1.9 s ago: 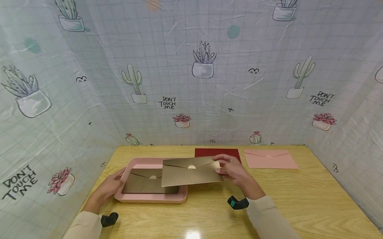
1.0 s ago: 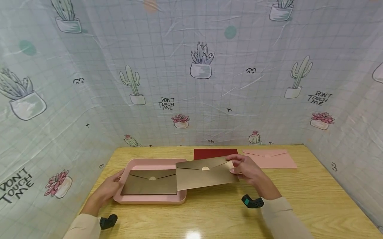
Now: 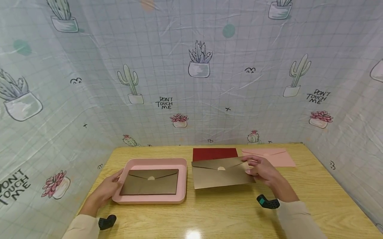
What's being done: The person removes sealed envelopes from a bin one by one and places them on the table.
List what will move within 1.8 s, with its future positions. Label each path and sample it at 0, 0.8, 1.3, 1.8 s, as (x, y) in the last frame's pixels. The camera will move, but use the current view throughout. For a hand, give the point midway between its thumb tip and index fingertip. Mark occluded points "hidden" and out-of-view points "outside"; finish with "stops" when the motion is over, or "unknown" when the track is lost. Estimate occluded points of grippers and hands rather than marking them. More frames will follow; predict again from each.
gold envelope: (222, 173) (237, 174) (245, 174) (253, 175)
right hand: (241, 166) (256, 168) (265, 169) (273, 170)

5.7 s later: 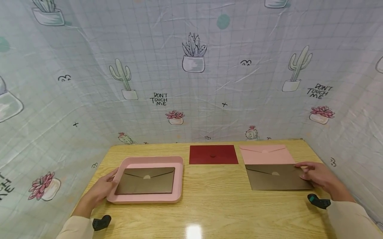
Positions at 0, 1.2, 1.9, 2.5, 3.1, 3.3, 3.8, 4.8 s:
right hand: (296, 172) (297, 172) (296, 170) (280, 170) (259, 168) (253, 169) (240, 171) (208, 175)

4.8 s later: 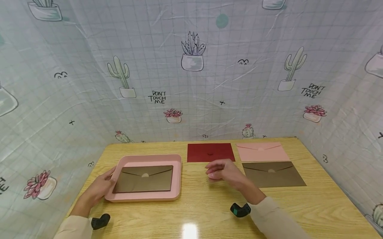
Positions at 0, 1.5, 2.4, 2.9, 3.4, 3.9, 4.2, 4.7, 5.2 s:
gold envelope: (144, 179) (144, 179) (143, 179) (142, 178) (140, 177) (144, 175) (148, 174) (155, 172) (166, 172)
right hand: (207, 172) (163, 174) (166, 168) (163, 167) (159, 170) (165, 168) (170, 168) (178, 166) (188, 164)

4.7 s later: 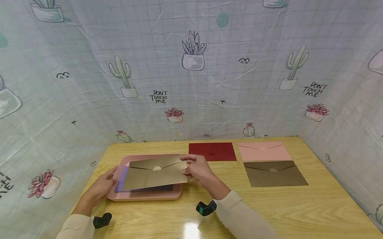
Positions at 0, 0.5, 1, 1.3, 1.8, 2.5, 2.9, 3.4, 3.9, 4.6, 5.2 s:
gold envelope: (157, 172) (167, 171) (177, 172) (183, 171) (191, 170) (204, 169) (211, 169) (215, 173) stops
right hand: (179, 165) (189, 164) (199, 163) (204, 163) (212, 163) (226, 163) (232, 164) (236, 167) (236, 169) stops

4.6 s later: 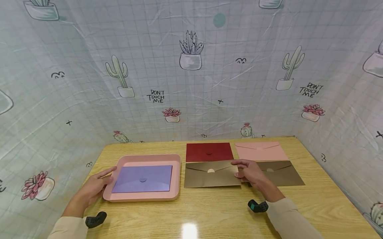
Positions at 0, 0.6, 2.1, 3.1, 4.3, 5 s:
right hand: (232, 169) (231, 171) (232, 171) (230, 170) (201, 169) (174, 169)

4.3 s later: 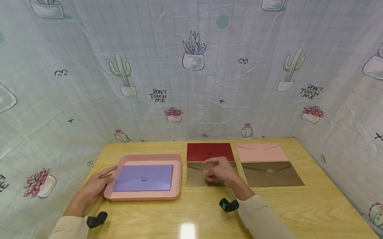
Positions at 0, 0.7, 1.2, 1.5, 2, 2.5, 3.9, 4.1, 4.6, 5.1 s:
right hand: (202, 168) (176, 168) (168, 163) (168, 160) (170, 160) (168, 165) (167, 166) (164, 169) (160, 173) (162, 171)

